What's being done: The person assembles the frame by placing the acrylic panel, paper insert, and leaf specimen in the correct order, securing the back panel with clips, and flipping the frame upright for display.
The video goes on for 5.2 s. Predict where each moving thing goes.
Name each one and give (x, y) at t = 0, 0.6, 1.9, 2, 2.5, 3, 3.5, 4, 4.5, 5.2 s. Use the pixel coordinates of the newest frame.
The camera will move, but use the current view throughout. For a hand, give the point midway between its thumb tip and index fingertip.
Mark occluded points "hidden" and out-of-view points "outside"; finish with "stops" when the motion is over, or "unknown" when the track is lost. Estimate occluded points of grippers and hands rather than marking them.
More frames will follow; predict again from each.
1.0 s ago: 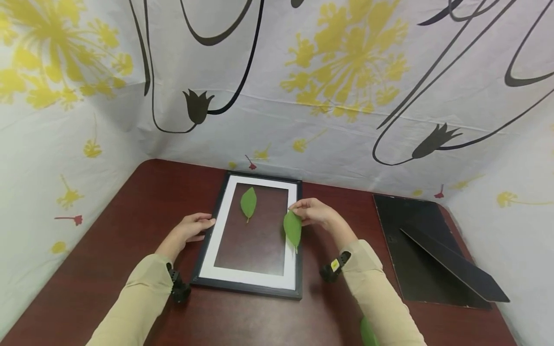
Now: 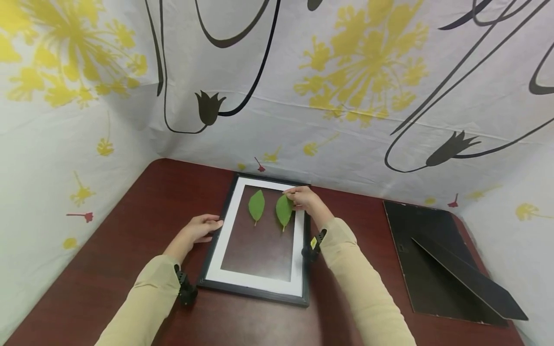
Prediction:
small green leaf: (284, 210) (282, 210) (296, 217) stops
long green leaf: (380, 345) (380, 345) (380, 345) (380, 345) (380, 345) outside (375, 343) (355, 309) (309, 262) (278, 245)
right hand: (289, 194) (291, 191) (351, 245) (357, 257) (382, 305) (383, 323) (378, 318) (357, 285) (313, 241) (281, 224)

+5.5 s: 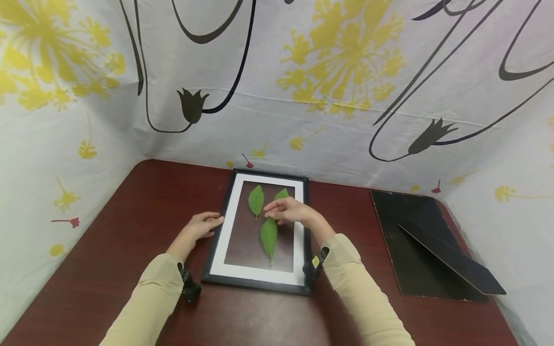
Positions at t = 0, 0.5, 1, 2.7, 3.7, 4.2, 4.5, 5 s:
black back panel with stand: (421, 244) (421, 244) (421, 244) (424, 244) hidden (419, 255) (411, 251) (378, 239)
right hand: (272, 213) (296, 208) (342, 215) (461, 260) unknown

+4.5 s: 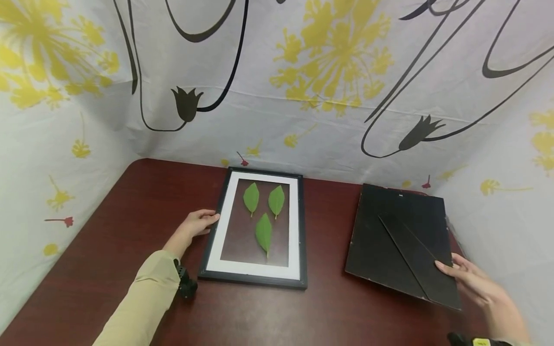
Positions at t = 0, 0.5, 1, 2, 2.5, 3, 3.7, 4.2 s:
black back panel with stand: (403, 244) (371, 232) (328, 220) (268, 221) (261, 220) (259, 221) stops
right hand: (451, 260) (412, 247) (366, 234) (304, 232) (295, 232) (295, 231) (306, 221) (307, 232)

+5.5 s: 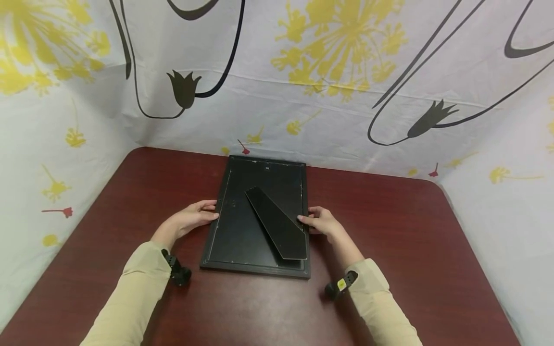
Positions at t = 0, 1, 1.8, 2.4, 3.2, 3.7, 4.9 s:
left hand: (222, 208) (224, 209) (224, 209) (229, 183) (229, 174) (229, 172) (223, 211)

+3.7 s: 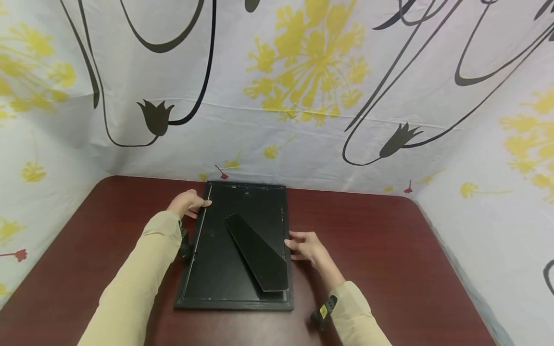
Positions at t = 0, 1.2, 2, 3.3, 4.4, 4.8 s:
left hand: (206, 198) (200, 241) (213, 278) (199, 253) stops

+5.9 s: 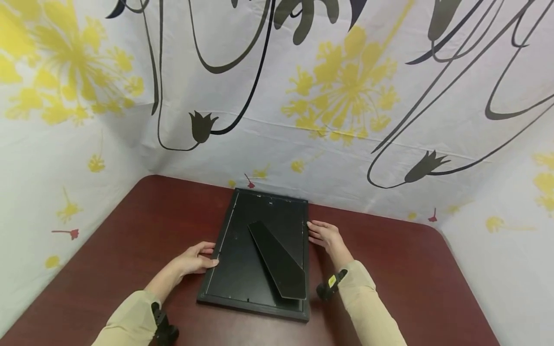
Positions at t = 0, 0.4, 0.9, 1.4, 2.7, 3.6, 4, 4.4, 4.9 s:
right hand: (315, 223) (312, 222) (310, 221) (308, 216) (276, 204) (272, 204) (272, 206) (277, 208) (293, 214)

